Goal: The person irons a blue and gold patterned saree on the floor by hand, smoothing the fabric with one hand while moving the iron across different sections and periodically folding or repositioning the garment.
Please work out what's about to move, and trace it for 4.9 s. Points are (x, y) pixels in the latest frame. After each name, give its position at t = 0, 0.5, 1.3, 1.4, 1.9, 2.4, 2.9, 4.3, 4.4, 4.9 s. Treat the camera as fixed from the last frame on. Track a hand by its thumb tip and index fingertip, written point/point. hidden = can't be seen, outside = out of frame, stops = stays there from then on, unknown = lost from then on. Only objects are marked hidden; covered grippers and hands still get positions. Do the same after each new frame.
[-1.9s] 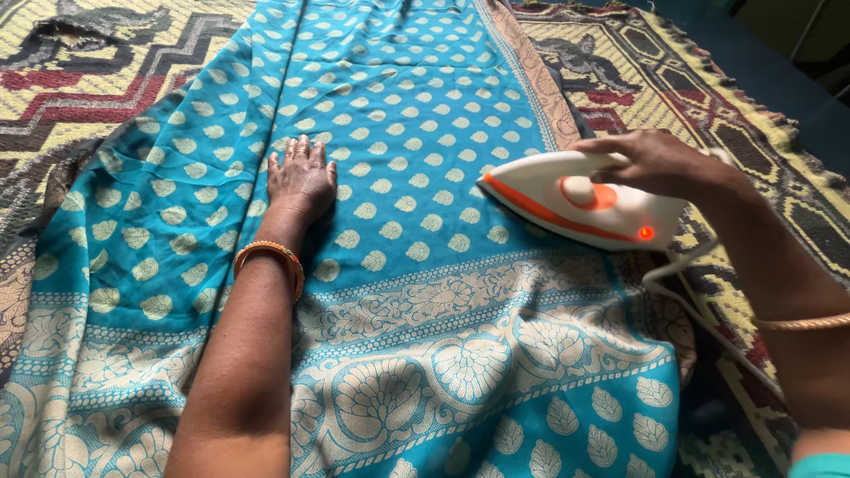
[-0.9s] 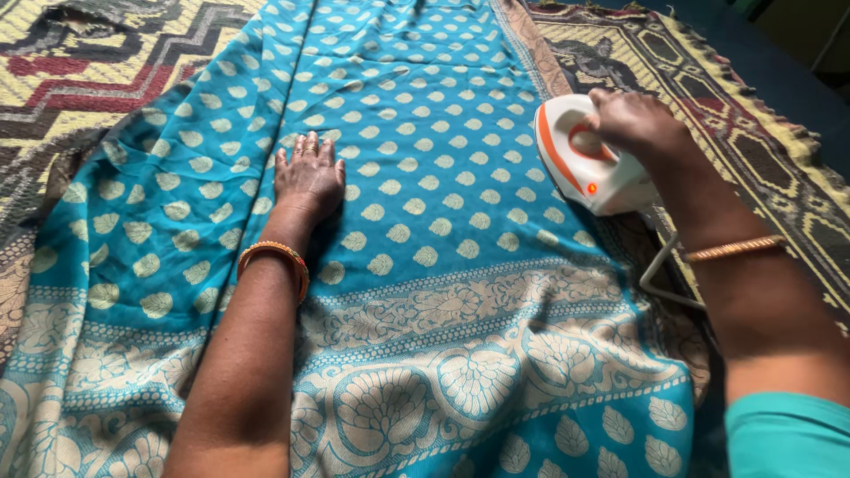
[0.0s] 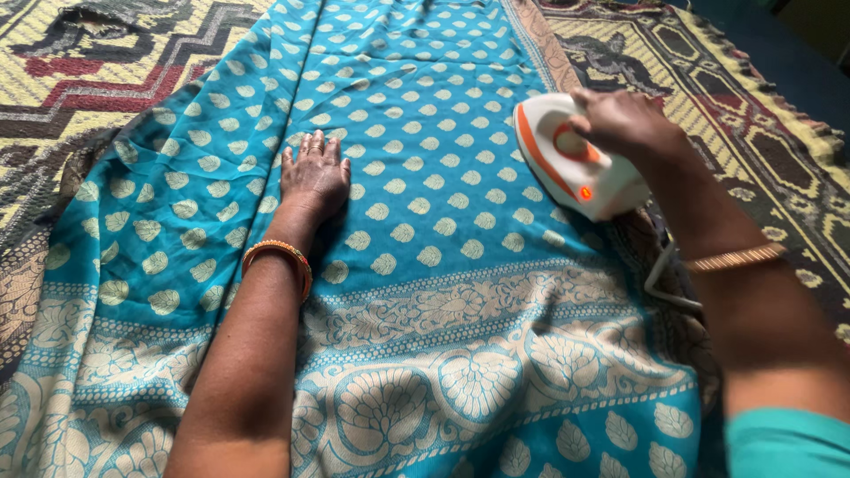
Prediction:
white and orange electric iron: (579, 157) (585, 217) (450, 121) (436, 122) (413, 164) (507, 250) (589, 161) (687, 145) stops
left hand: (347, 159)/(333, 135) (347, 159)/(333, 135) (345, 152)/(330, 132) (332, 134)/(319, 126) (305, 114)/(306, 114) (361, 164)/(343, 136) (361, 164)/(344, 137) (330, 399)/(318, 383) (352, 397)/(342, 383) (480, 409)/(477, 393)
right hand: (572, 120)/(578, 90) (592, 205)/(606, 172) (449, 111)/(464, 76) (440, 114)/(446, 76) (423, 156)/(409, 115) (520, 228)/(496, 205) (595, 148)/(599, 120) (392, 113)/(406, 104) (418, 106)/(429, 98) (505, 101)/(524, 95)

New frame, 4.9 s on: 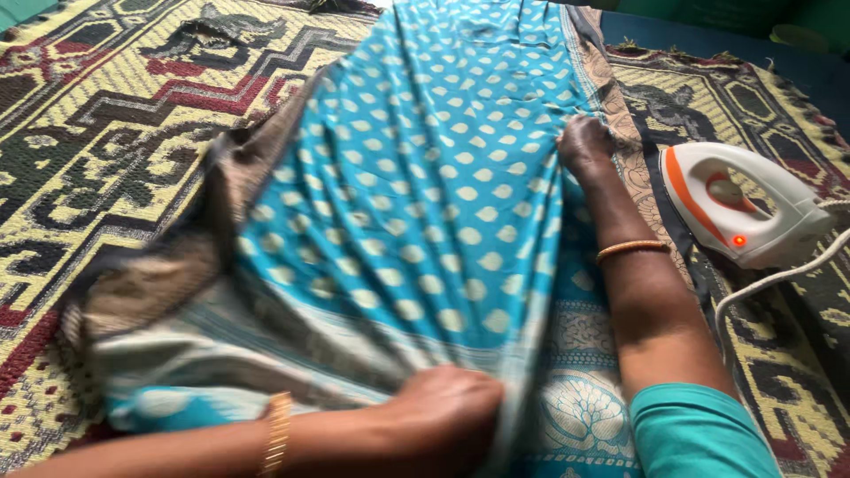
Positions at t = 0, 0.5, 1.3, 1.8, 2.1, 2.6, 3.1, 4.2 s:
blue and gold patterned saree: (425, 246) (474, 240) (448, 239) (446, 255) (450, 260) (443, 269) (443, 265) (429, 262)
left hand: (476, 435)/(475, 419) (541, 277)/(551, 276) (262, 113)/(232, 116) (218, 288)/(263, 267) (185, 333)/(204, 313) (132, 408)/(157, 376) (161, 373)/(173, 322) (579, 367)/(596, 332)
right hand: (554, 140)/(573, 136) (643, 168)/(652, 166) (490, 380)/(466, 347) (615, 308)/(608, 303) (596, 338)/(605, 303) (595, 333)/(602, 291) (629, 358)/(638, 296) (745, 181)/(770, 167)

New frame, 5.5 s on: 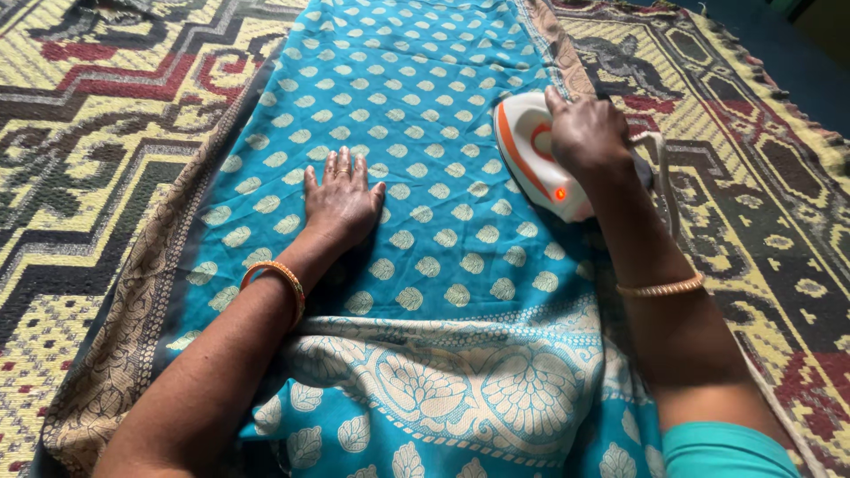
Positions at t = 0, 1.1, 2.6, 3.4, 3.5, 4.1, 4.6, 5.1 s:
white and orange electric iron: (547, 157) (539, 219) (529, 129) (548, 263) (541, 235) (524, 172) (577, 275) (560, 139)
left hand: (381, 184)/(358, 156) (376, 183)/(355, 153) (377, 167)/(353, 136) stops
right hand: (565, 119)/(553, 88) (527, 183)/(543, 157) (518, 107)/(533, 79) (540, 237)/(538, 178) (539, 209)/(535, 157) (516, 144)/(514, 104) (575, 252)/(563, 192) (556, 115)/(553, 80)

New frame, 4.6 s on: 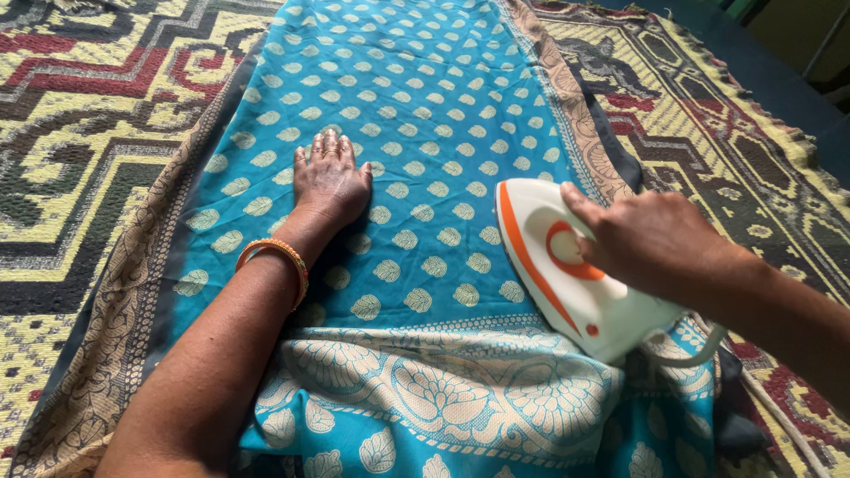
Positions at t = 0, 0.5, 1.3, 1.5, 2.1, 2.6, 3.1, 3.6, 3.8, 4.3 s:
white and orange electric iron: (582, 268) (549, 135) (554, 117) (558, 115) (537, 111) (526, 113) (555, 108) (559, 108) (563, 131) (600, 266)
right hand: (580, 245)/(565, 185) (545, 111)/(540, 77) (560, 97)/(563, 73) (580, 96)/(584, 71) (557, 84)/(567, 69) (551, 77)/(547, 73) (584, 76)/(576, 69) (565, 86)/(585, 59) (575, 120)/(587, 75) (622, 259)/(637, 193)

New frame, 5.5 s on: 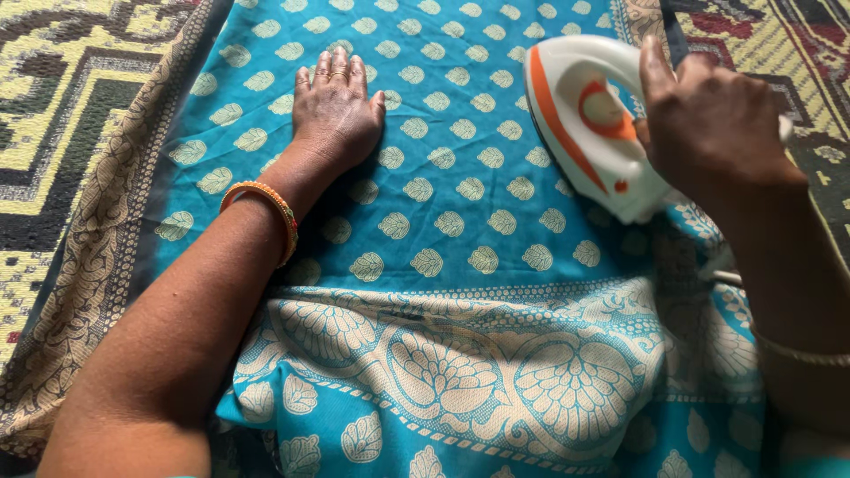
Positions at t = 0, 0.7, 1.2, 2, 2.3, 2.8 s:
white and orange electric iron: (602, 127) (569, 182) (557, 189) (571, 213) (620, 236) (620, 254)
right hand: (635, 120)/(654, 44) (590, 168)/(614, 95) (599, 192)/(571, 125) (618, 203)/(566, 154) (674, 224)/(621, 184) (667, 245)/(607, 198)

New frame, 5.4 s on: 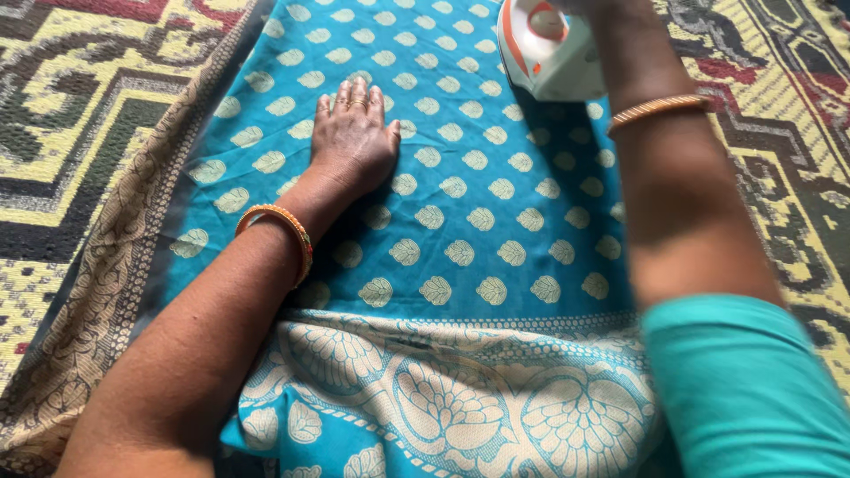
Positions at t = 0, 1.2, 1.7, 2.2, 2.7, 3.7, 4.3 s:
white and orange electric iron: hidden (550, 188) (530, 80) (557, 230) (672, 236) (599, 58) (571, 59)

